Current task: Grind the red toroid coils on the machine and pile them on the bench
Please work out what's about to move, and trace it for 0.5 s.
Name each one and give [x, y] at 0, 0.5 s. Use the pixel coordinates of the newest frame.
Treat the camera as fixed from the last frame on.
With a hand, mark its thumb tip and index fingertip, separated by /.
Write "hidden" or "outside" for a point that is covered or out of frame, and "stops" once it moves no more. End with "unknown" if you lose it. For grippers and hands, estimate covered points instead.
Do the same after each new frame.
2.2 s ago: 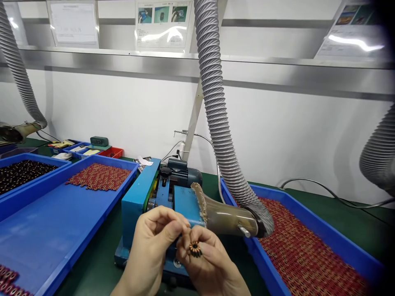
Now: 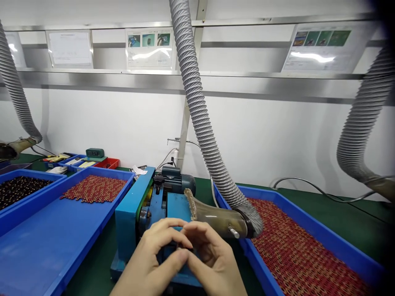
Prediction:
left hand: [186, 248]/[191, 251] [178, 234]/[181, 224]
right hand: [173, 251]/[182, 233] [183, 237]/[187, 234]

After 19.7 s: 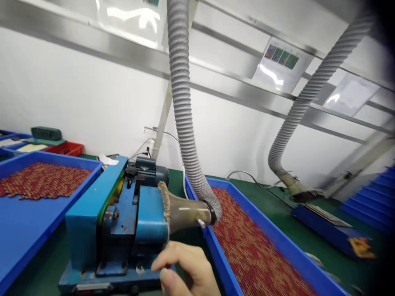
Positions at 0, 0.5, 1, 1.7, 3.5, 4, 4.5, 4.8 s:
red toroid coil: hidden hidden [156, 241] [164, 247] [171, 252] stops

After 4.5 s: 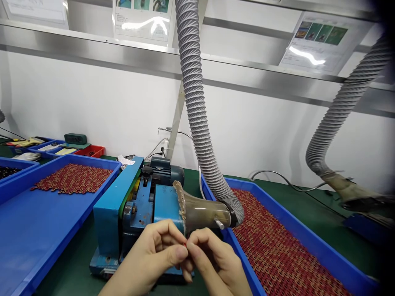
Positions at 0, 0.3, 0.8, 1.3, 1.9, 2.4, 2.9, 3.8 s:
red toroid coil: [186, 245] [185, 245] [184, 242] [185, 242] [176, 238] [190, 264] [186, 251] [187, 249]
left hand: [193, 246]/[184, 248] [188, 239]/[184, 248] [188, 234]/[182, 247] [187, 233]/[181, 244] [179, 241]/[182, 238] [205, 270]/[188, 260] [200, 265]/[183, 253] [189, 244]/[183, 250]

